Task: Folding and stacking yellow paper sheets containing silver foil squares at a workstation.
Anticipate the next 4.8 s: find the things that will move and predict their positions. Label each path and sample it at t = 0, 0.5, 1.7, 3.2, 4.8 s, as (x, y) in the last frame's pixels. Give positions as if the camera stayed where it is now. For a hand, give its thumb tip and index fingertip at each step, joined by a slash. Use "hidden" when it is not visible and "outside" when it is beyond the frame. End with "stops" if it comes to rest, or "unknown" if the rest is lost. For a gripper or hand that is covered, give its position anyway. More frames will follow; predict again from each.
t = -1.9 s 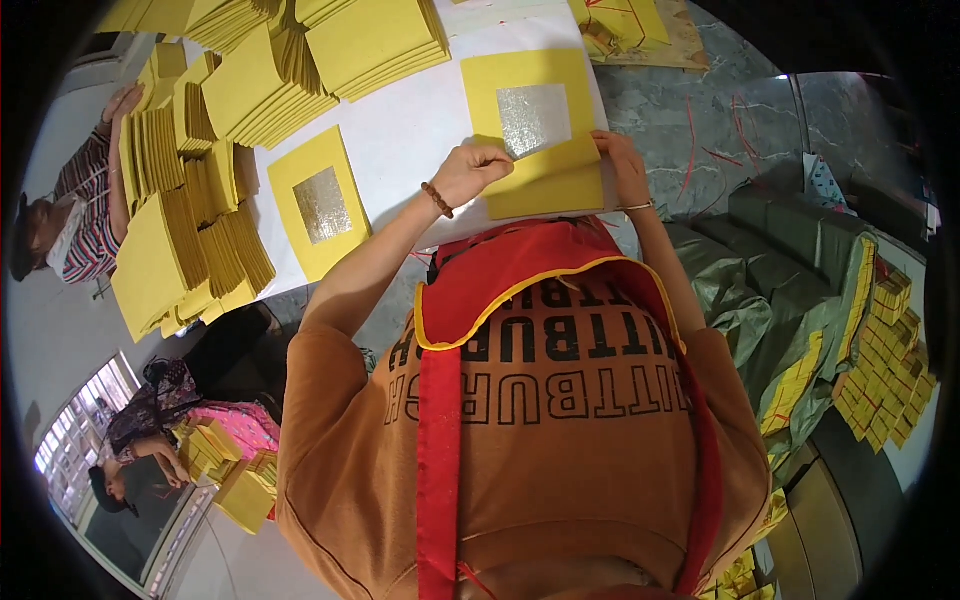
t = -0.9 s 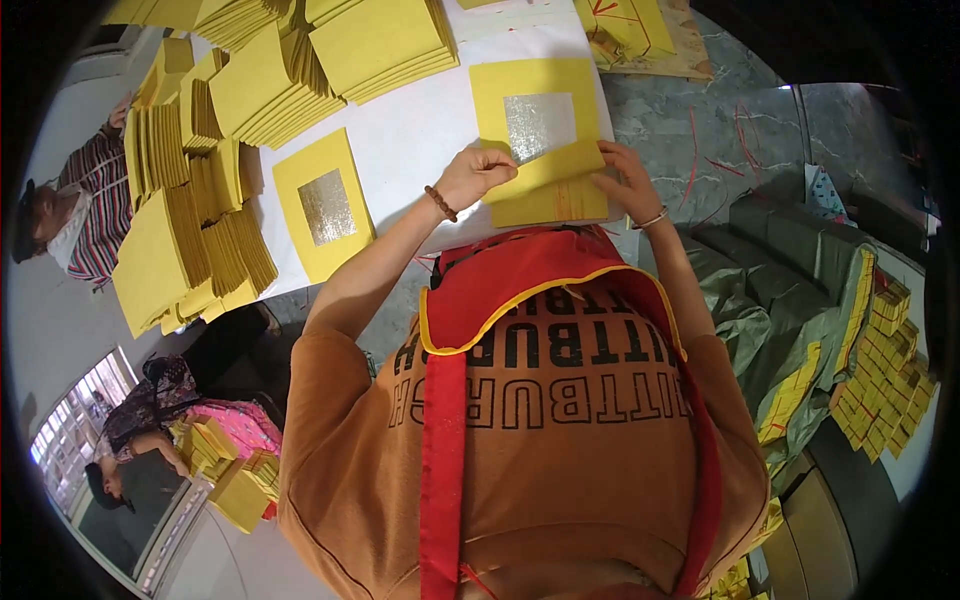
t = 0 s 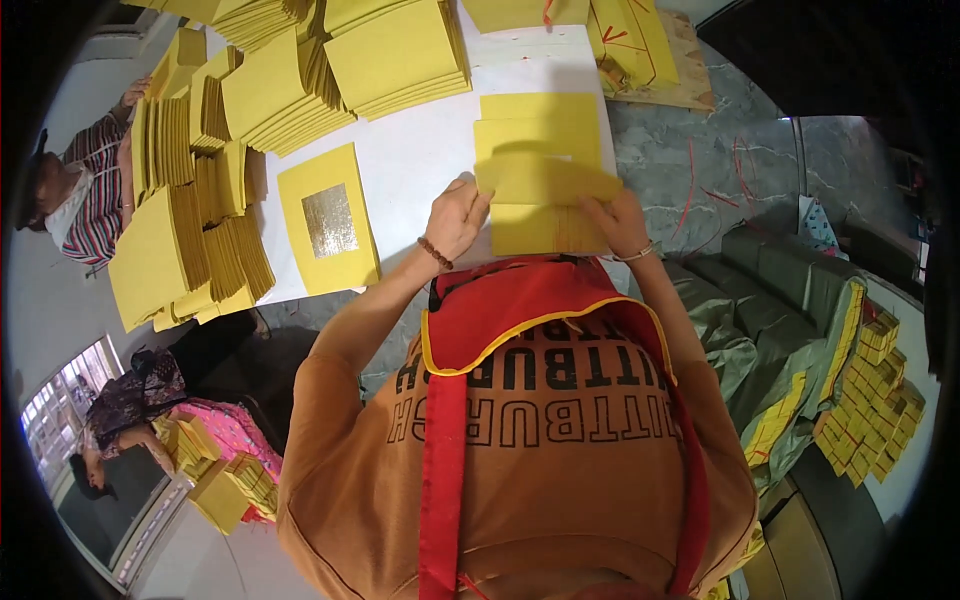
bunch of yellow paper sheets with silver foil squares: (543, 169) (534, 159) (534, 155) (402, 59) (389, 53)
left hand: (488, 195)/(492, 186) (487, 181)/(466, 138) (525, 203)/(538, 163) (404, 101)/(411, 55) (519, 242)/(529, 211)
right hand: (582, 203)/(580, 185) (575, 170)/(583, 148) (541, 193)/(558, 150) (616, 182)/(618, 167) (606, 189)/(611, 168)

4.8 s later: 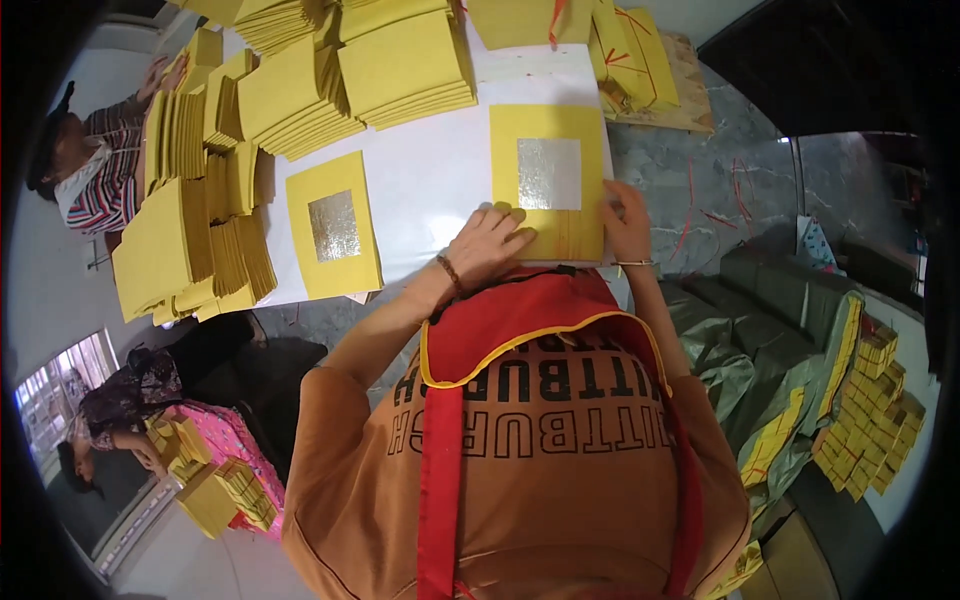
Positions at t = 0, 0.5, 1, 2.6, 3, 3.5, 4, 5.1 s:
left hand: (517, 254)/(527, 223) (515, 248)/(524, 235) (508, 214)/(511, 199) (532, 259)/(545, 213) (528, 249)/(541, 208) (528, 243)/(534, 210) (528, 255)/(544, 217) (512, 223)/(529, 208)
right hand: (603, 204)/(607, 183) (593, 207)/(584, 202) (586, 217)/(588, 198) (596, 226)/(598, 205) (612, 212)/(603, 201) (600, 224)/(601, 202) stops

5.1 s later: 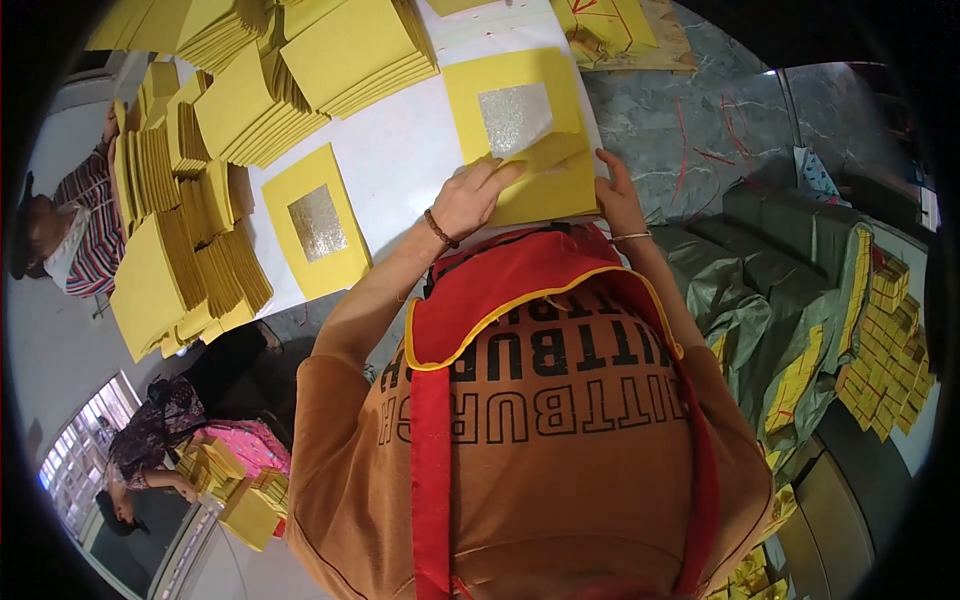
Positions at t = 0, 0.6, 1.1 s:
left hand: (498, 187)/(512, 169) (512, 190)/(517, 173) (482, 167)/(481, 156)

